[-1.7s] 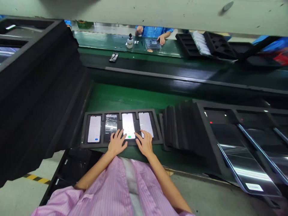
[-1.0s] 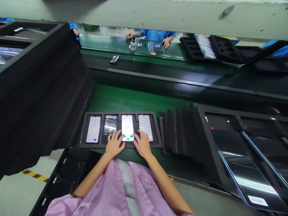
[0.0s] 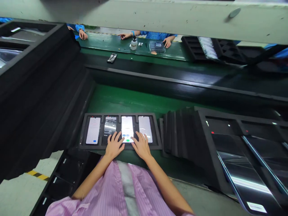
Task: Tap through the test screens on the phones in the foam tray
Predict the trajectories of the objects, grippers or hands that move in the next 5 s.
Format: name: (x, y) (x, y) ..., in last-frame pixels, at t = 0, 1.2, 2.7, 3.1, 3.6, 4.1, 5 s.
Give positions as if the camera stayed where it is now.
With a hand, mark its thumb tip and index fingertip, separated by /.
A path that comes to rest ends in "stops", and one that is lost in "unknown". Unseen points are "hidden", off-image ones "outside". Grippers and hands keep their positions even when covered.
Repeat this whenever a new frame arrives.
left hand: (123, 143)/(124, 138) (124, 143)/(125, 137) (137, 151)/(141, 142) (137, 150)/(140, 142) (138, 152)/(141, 143) (139, 152)/(141, 143) (138, 151)/(139, 142)
right hand: (132, 142)/(130, 137) (150, 136)/(157, 129) (149, 150)/(148, 143) (148, 141)/(148, 135) (150, 141)/(150, 135) (152, 146)/(149, 141) (151, 149)/(147, 145)

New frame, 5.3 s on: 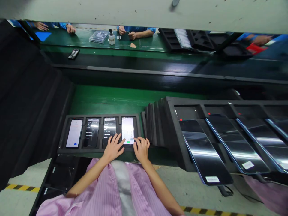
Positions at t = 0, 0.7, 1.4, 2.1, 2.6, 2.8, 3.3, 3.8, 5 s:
left hand: (123, 147)/(125, 139) (123, 147)/(125, 138) (124, 146)/(125, 136) (124, 147)/(125, 140) (124, 147)/(125, 139) (124, 147)/(125, 140) (83, 140)/(83, 134) (72, 141)/(64, 133) (71, 141)/(68, 134)
right hand: (136, 143)/(133, 139) (133, 143)/(130, 138) (134, 142)/(132, 140) (135, 142)/(132, 139) (135, 143)/(132, 140) (135, 143)/(132, 140) (134, 141)/(133, 137) (121, 134)/(122, 130) (83, 141)/(82, 137)

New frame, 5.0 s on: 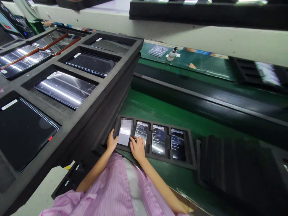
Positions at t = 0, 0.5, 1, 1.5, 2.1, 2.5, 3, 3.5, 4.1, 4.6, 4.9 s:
right hand: (132, 142)/(130, 138) (131, 139)/(130, 135) (131, 140)/(129, 136) (131, 139)/(130, 136) (132, 140)/(130, 136) (132, 139)/(130, 136) (132, 139)/(130, 136) (132, 139)/(131, 136) (152, 141)/(150, 136) (144, 143)/(142, 139) (152, 145)/(149, 140)

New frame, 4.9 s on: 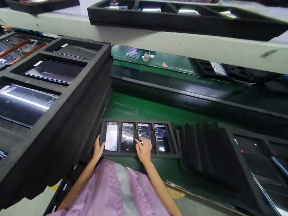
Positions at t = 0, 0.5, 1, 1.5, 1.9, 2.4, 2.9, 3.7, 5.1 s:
left hand: (103, 142)/(100, 135) (102, 141)/(99, 135) (102, 140)/(99, 135) (104, 141)/(99, 135) (105, 143)/(100, 135) (104, 145)/(100, 135) (106, 142)/(100, 135) (105, 142)/(100, 135) (105, 150)/(103, 140)
right hand: (138, 144)/(135, 140) (151, 146)/(149, 142) (166, 146)/(166, 142) (154, 144)/(152, 141) (131, 142)/(128, 140) (117, 152)/(114, 147) (125, 144)/(123, 141) (116, 153)/(113, 149) (116, 159)/(113, 153)

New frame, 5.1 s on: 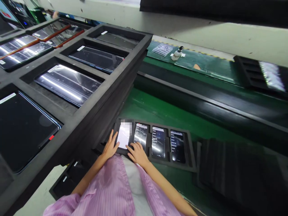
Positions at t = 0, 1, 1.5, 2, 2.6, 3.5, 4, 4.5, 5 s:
left hand: (118, 142)/(117, 132) (119, 138)/(121, 131) (137, 136)/(137, 131) (138, 136)/(138, 129) (136, 141)/(137, 134) (139, 136)/(138, 129) (137, 139)/(138, 132) (134, 147)/(136, 143) (133, 145)/(135, 141)
right hand: (127, 153)/(125, 146) (145, 147)/(141, 143) (161, 143)/(159, 138) (161, 139)/(159, 134) (177, 147)/(177, 141) (169, 145)/(167, 140) (181, 145)/(180, 141) (182, 160)/(178, 155) (176, 157)/(175, 152)

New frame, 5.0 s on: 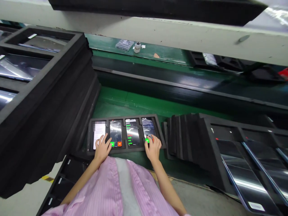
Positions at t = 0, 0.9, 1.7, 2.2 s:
left hand: (109, 143)/(111, 138) (111, 135)/(112, 130) (110, 144)/(113, 140) (110, 148)/(113, 145)
right hand: (147, 142)/(146, 137) (141, 133)/(139, 129) (154, 143)/(151, 138) (150, 146)/(149, 142)

